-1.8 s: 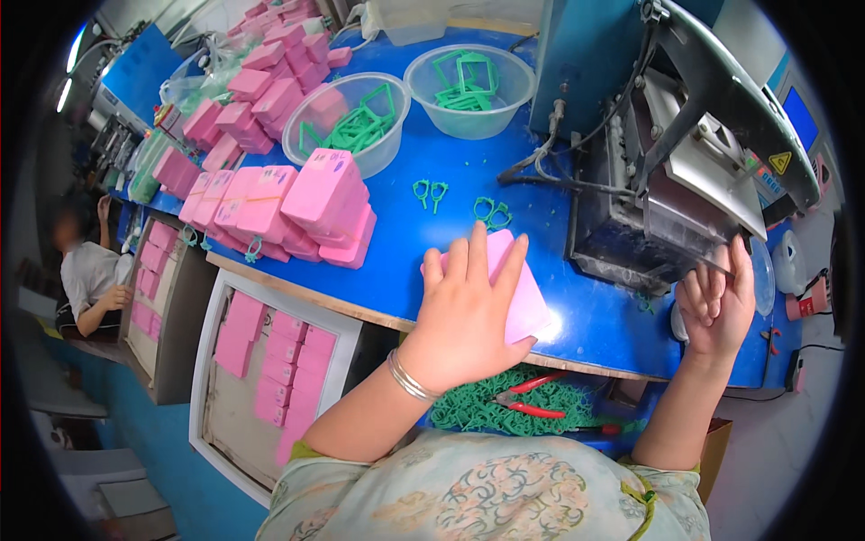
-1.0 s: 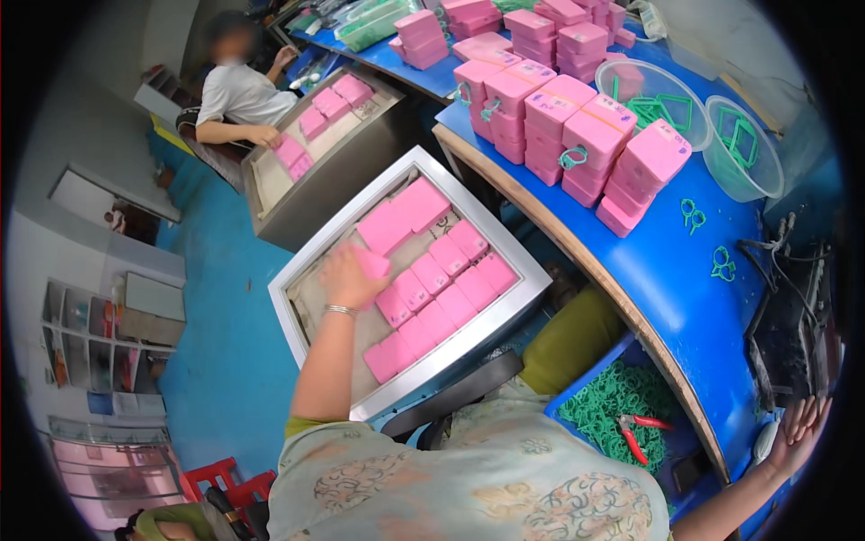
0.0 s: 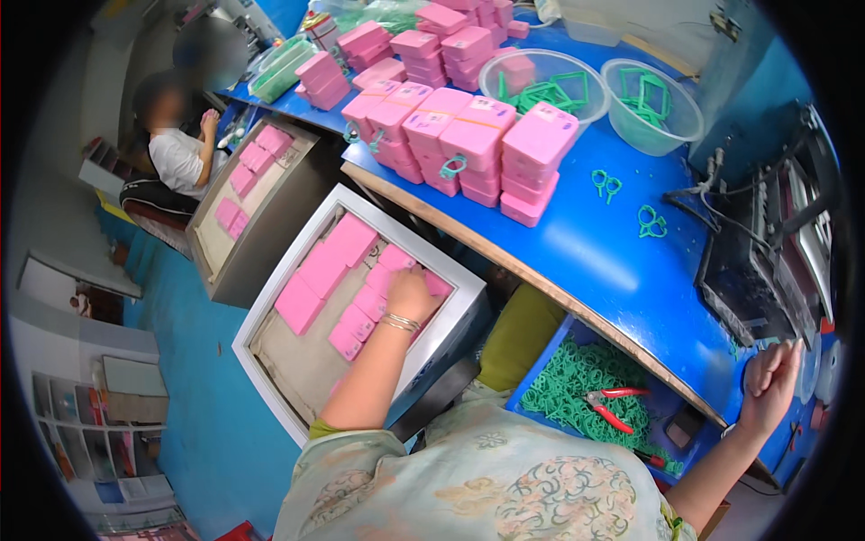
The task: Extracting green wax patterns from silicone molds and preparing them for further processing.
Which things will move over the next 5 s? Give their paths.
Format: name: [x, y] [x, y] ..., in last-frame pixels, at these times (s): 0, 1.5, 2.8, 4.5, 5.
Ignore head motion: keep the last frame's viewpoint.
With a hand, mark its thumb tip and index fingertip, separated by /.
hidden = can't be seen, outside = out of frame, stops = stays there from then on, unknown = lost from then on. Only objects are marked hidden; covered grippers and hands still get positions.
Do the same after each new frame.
small pink silicone mold: [431, 284] [673, 367] [646, 388] [660, 378] [650, 361]
green wax ring pattern: hidden [683, 367] [683, 375] [694, 363] [733, 370]
left hand: [434, 298]/[416, 272] [638, 370]/[655, 328] [628, 314]/[663, 320] [621, 301]/[658, 352] [602, 276]/[645, 309]
right hand: [791, 333]/[770, 360] [694, 354]/[661, 353] [623, 418]/[652, 356] [671, 366]/[691, 341] [688, 379]/[699, 371]

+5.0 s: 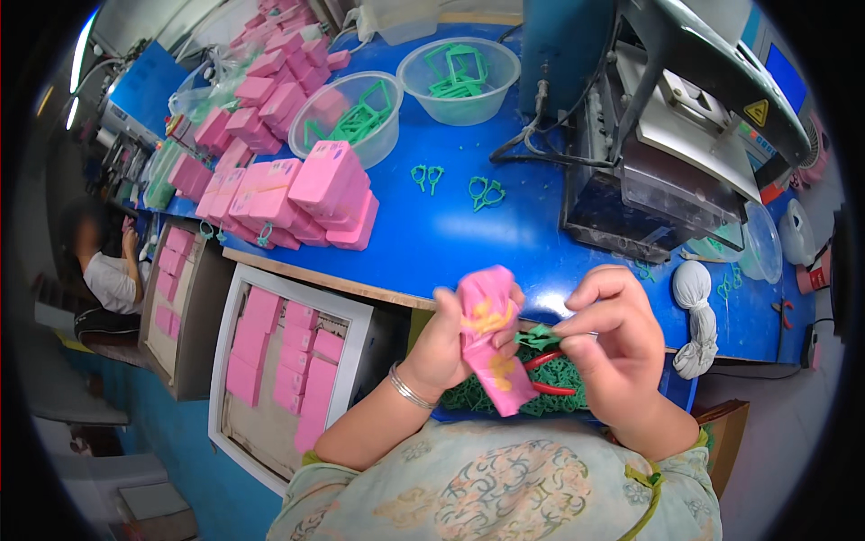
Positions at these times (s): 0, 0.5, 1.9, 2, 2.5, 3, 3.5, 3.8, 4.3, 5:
small pink silicone mold: [495, 338] [515, 367] [514, 369] [514, 363] [508, 365] [482, 444] [514, 398] [539, 342] [538, 348] [536, 396]
green wax ring pattern: [543, 335] [521, 325] [536, 334] [538, 334] [533, 344] [770, 230] [774, 249] hidden hidden hidden
left hand: [427, 270]/[505, 280] [513, 339]/[513, 327] [527, 352]/[532, 322] [521, 348]/[528, 316] [513, 355]/[526, 328] [460, 470]/[526, 423] [505, 410]/[536, 357] [546, 337]/[548, 298] [535, 335]/[533, 303] [533, 397]/[535, 347]
right hand: [557, 342]/[565, 329] [545, 324]/[542, 308] [546, 340]/[547, 328] [545, 349]/[550, 335] [538, 367]/[552, 346] [772, 253]/[775, 250] [586, 414]/[590, 382] [567, 368]/[584, 357] [555, 338]/[567, 325] [551, 380]/[552, 370]

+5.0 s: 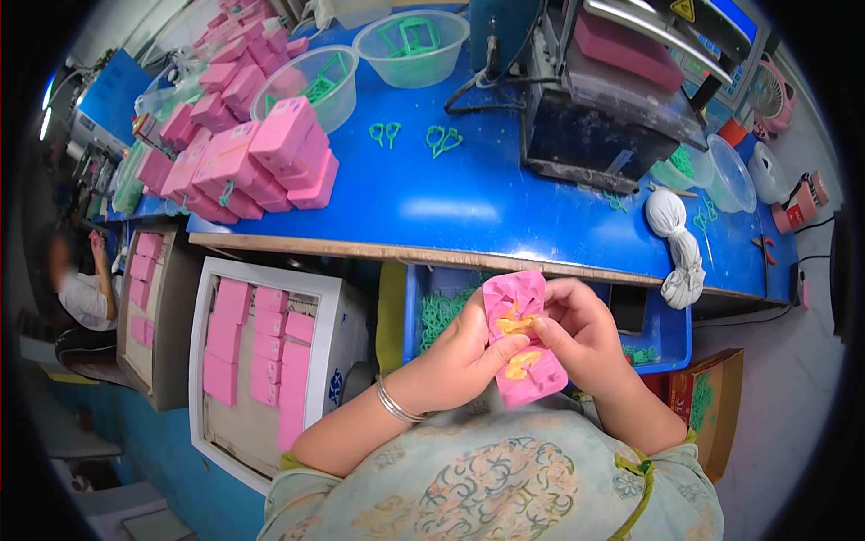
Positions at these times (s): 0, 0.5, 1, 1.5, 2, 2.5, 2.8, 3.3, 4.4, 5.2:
small pink silicone mold: [523, 338] [530, 363] [549, 368] [523, 351] [526, 356] [540, 355] [531, 349] [550, 335] [555, 328] [222, 437]
large pink silicone mold: [629, 55] [629, 55] [629, 55] [629, 55] [629, 55] [629, 55] [629, 55] [629, 55] [583, 294] [222, 431]
clear acrylic plate: [630, 97] [630, 97] [630, 97] [630, 97] [630, 97] [630, 97] [630, 97] [630, 97] [588, 318] [551, 254]
left hand: [520, 339]/[513, 288] [515, 350]/[508, 338] [541, 355]/[529, 343] [525, 336]/[522, 321] [527, 341]/[529, 325] [526, 352]/[524, 330] [518, 339]/[523, 319] [536, 342]/[543, 314] [549, 365]/[565, 268] [241, 438]/[209, 423]
right hand: [536, 318]/[535, 307] [535, 371]/[530, 345] [542, 366]/[546, 352] [526, 352]/[523, 342] [532, 350]/[531, 337] [544, 343]/[540, 329] [542, 346]/[538, 335] [553, 349]/[562, 322] [601, 390]/[569, 345] [613, 281]/[595, 260]

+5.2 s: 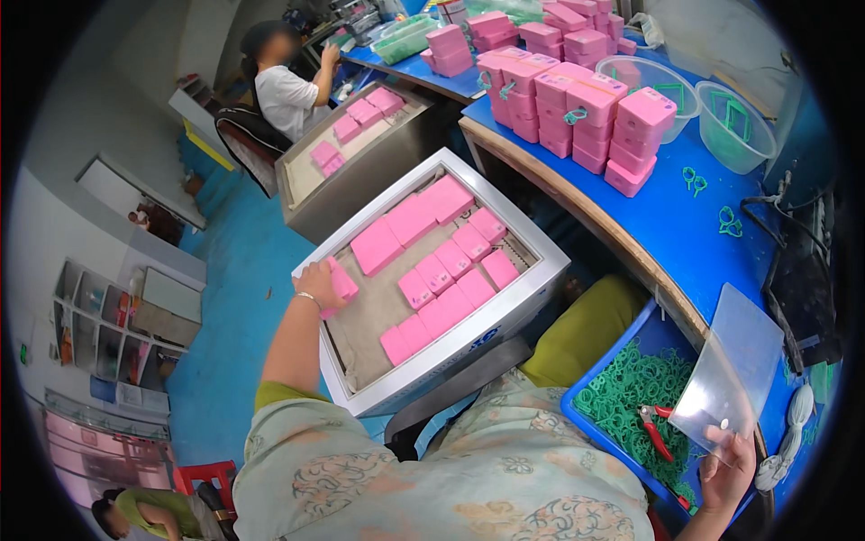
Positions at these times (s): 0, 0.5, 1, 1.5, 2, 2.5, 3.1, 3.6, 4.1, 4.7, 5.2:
small pink silicone mold: [328, 288] [542, 250] [749, 330] [737, 340] [737, 340] [748, 341] [731, 374] [721, 415] hidden hidden hidden
clear acrylic plate: [727, 375] [721, 363] [720, 378] [709, 378] [711, 375] [721, 381] [706, 397] [710, 426] [811, 392] hidden hidden
left hand: [346, 303]/[328, 268] [552, 296]/[534, 200] [725, 373]/[760, 307] [709, 380]/[752, 310] [710, 378]/[752, 310] [726, 373]/[761, 314] [701, 407]/[742, 363] [689, 439]/[729, 430] [694, 365]/[713, 307] [695, 366]/[721, 308] [686, 361]/[719, 306]

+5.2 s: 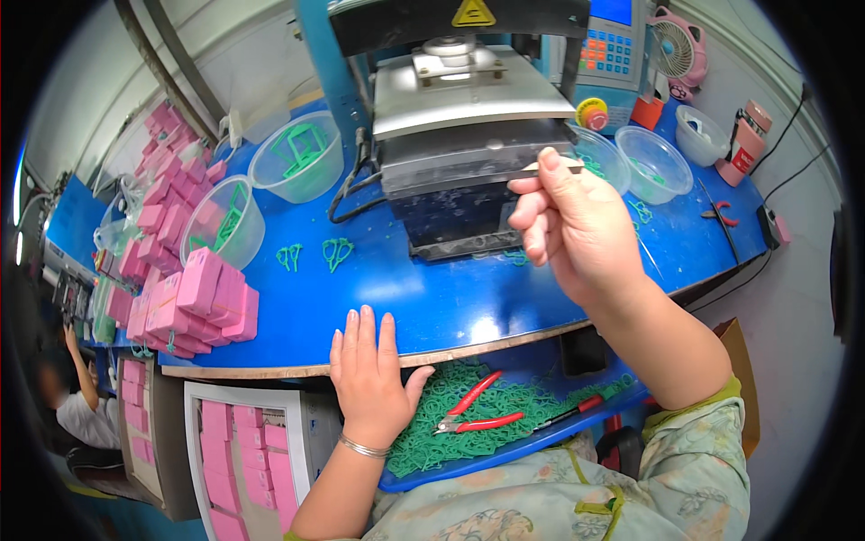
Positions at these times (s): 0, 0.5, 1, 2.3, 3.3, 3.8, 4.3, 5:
small pink silicone mold: [276, 437] [276, 437] hidden [437, 421] [409, 419] [431, 446] [435, 453] [437, 442]
green wax ring pattern: hidden hidden hidden hidden [380, 406] [420, 426] [431, 440] [428, 421]
left hand: [424, 368]/[387, 318] [424, 370]/[380, 320] [251, 383]/[250, 372] [399, 455]/[438, 392] [335, 431]/[387, 376] [378, 397]/[417, 393] [393, 397]/[436, 401] [372, 389]/[431, 377]
right hand: [555, 147]/[518, 183] [539, 151]/[519, 200] [530, 244]/[537, 279] [425, 451]/[434, 421] [476, 411]/[466, 427] [450, 475]/[444, 413] [444, 462]/[424, 409] [462, 416]/[459, 399]

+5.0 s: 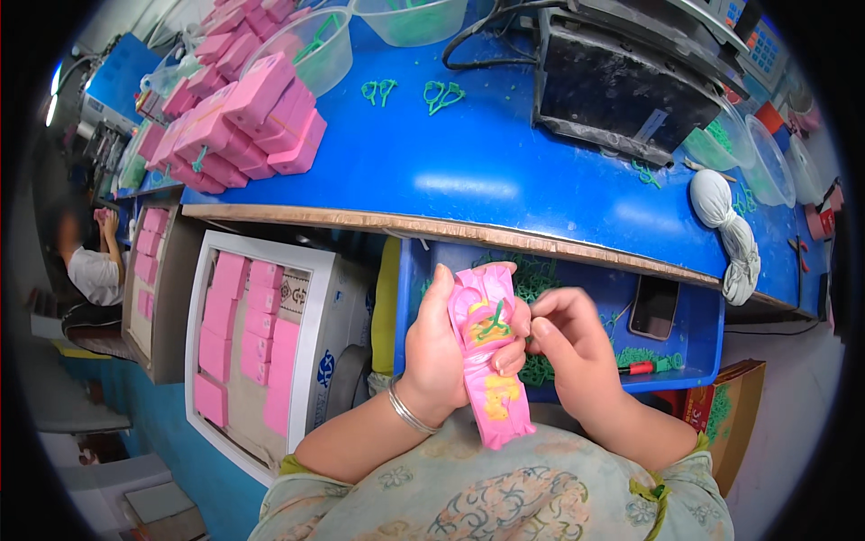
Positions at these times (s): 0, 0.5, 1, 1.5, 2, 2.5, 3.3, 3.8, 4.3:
small pink silicone mold: [491, 353] [510, 343] [507, 358] [493, 340] [493, 192] stops
green wax ring pattern: [492, 323] [545, 319] [502, 326] [556, 352] [579, 267] [569, 327] [551, 329] stops
left hand: [436, 264]/[512, 270] [539, 368]/[536, 288] [456, 282]/[534, 303] [411, 265]/[514, 267] [569, 300]/[532, 198] [541, 330]/[558, 316] [537, 343]/[545, 311] [541, 345]/[535, 319] [542, 352]/[531, 328]
right hand: [533, 328]/[533, 307] [518, 363]/[522, 344] [538, 328]/[538, 296] [579, 349]/[596, 338] [613, 275]/[616, 263] [580, 310]/[584, 291] [558, 346]/[577, 329] [559, 341]/[576, 324] [559, 339]/[571, 321]

